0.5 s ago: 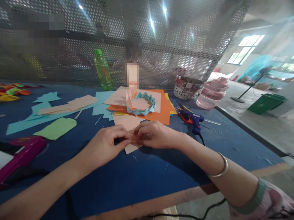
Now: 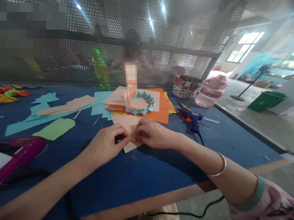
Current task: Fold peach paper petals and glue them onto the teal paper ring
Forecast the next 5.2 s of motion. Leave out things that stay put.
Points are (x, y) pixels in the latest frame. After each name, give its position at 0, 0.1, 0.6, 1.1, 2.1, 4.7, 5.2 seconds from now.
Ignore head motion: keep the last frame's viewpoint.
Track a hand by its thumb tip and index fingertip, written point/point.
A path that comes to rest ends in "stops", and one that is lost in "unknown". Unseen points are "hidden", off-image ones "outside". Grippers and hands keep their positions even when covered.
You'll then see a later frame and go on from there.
left hand: (130, 137)/(128, 142) (130, 137)/(128, 142) (129, 137)/(126, 141) (129, 136)/(124, 142) (133, 135)/(126, 130) (122, 151)/(133, 154) unknown
right hand: (140, 137)/(138, 138) (140, 138)/(136, 138) (139, 136)/(140, 137) (139, 137)/(139, 135) (141, 136)/(143, 130) (138, 139)/(136, 140) (136, 137)/(139, 138)

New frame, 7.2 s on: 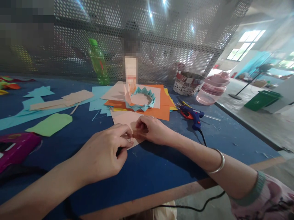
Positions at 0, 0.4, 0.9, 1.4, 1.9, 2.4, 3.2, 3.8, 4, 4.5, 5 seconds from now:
folded peach paper petal: (135, 133) (135, 131) (134, 130) (135, 128) (132, 135) (130, 121) (128, 124) (120, 121) (118, 116) (111, 114) (111, 115)
blue hot glue gun: (194, 117) (194, 117) (194, 117) (194, 117) (194, 117) (194, 117) (194, 117) (194, 117) (194, 117) (193, 111) hidden
left hand: (125, 147)/(135, 149) (124, 147)/(134, 149) (126, 130)/(130, 130) (128, 130)/(132, 128) (134, 129)/(135, 140) (130, 128)/(126, 128) (131, 126)/(128, 134) (125, 123)/(123, 123) (122, 119)/(122, 117) (116, 113)/(116, 112) (116, 115)/(115, 114)
right hand: (134, 134)/(139, 129) (137, 132)/(138, 124) (141, 130)/(138, 120) (139, 130)/(139, 124) (143, 130)/(136, 135) (138, 121)/(139, 104) (132, 125)/(136, 129) (161, 108)/(160, 109) (198, 115)/(201, 122) (190, 119)/(194, 121) unknown

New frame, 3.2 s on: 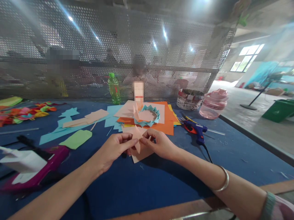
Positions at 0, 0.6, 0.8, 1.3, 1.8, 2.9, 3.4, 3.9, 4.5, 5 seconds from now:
folded peach paper petal: (137, 138) (131, 135) (130, 132) (124, 130) (125, 131) (115, 126) (115, 126) (115, 126) (113, 125) (112, 124)
blue hot glue gun: (198, 130) (198, 130) (198, 130) (196, 126) hidden (139, 135) (138, 137) stops
left hand: (140, 140)/(138, 147) (136, 137)/(133, 137) (133, 134)/(133, 132) (129, 129)/(128, 128) (129, 131)/(128, 130) (119, 123)/(119, 127) (119, 124)/(120, 126) (119, 123)/(119, 125) (116, 121)/(117, 123) (114, 120)/(115, 121)
right hand: (140, 139)/(144, 143) (165, 124)/(165, 125) (201, 130)/(205, 136) (194, 134)/(200, 135) unknown

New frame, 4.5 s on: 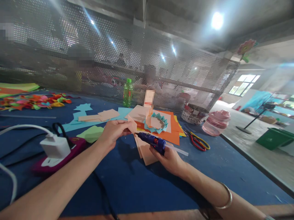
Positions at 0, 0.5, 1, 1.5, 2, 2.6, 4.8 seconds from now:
folded peach paper petal: (132, 126) (131, 125) (128, 122) (131, 123) (133, 124) hidden (153, 129)
blue hot glue gun: (153, 141) (153, 142) (173, 131) (216, 150) (240, 151) (233, 155) (229, 152)
teal paper ring with peach petals: (156, 123) (156, 123) (156, 123) (156, 123) (156, 123) (156, 123) (158, 143)
left hand: (136, 122)/(135, 124) (133, 121)/(134, 123) (131, 119)/(130, 121) (134, 121)/(133, 121) (135, 122)/(134, 122) unknown
right hand: (151, 147)/(153, 149) (151, 148)/(153, 150) (168, 140)/(167, 137) (214, 151)/(215, 155) (237, 152)/(235, 152) (237, 157)/(240, 162) (156, 164)/(155, 164)

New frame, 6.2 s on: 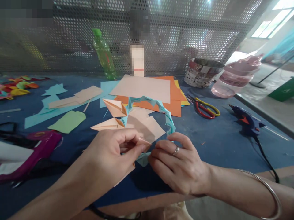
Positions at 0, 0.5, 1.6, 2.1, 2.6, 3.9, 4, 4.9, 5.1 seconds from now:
folded peach paper petal: (142, 143) (144, 144) (144, 147) hidden hidden (145, 151) (145, 150) stops
teal paper ring with peach petals: (147, 130) (145, 127) (142, 126) (142, 127) (143, 131) (145, 130) (145, 130) (142, 132) (142, 132)
left hand: (147, 146)/(149, 148) (149, 144)/(145, 155) (147, 150)/(145, 158) unknown
right hand: (154, 160)/(156, 165) (151, 155)/(156, 158) (149, 153)/(158, 153) (148, 154)/(153, 145) (149, 152)/(153, 149) (149, 156)/(149, 150) (149, 157)/(149, 151) (144, 164)/(145, 148) (144, 163)/(147, 152)

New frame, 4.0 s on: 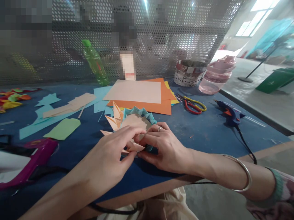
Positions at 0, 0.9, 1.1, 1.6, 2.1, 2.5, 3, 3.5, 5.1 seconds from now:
folded peach paper petal: (136, 147) (137, 148) (138, 147) (137, 143) (136, 144) (135, 142) (135, 143) (140, 130) hidden
teal paper ring with peach petals: (136, 130) (134, 133) (133, 133) (131, 132) (131, 133) (131, 133) (130, 132) (130, 126) (123, 127)
left hand: (134, 148)/(148, 131) (109, 110)/(111, 110) (109, 114)/(111, 110) (129, 146)/(127, 150) (127, 145)/(121, 151) (126, 144)/(119, 152) (124, 143)/(122, 152) (83, 107)/(92, 105) (93, 113)/(90, 107)
right hand: (141, 153)/(141, 149) (137, 160)/(137, 146) (137, 159)/(140, 149) (138, 153)/(142, 148) (137, 153)/(144, 151) (136, 152)/(142, 148) (136, 152)/(136, 147) (135, 140)/(135, 137) (134, 109)/(139, 111)

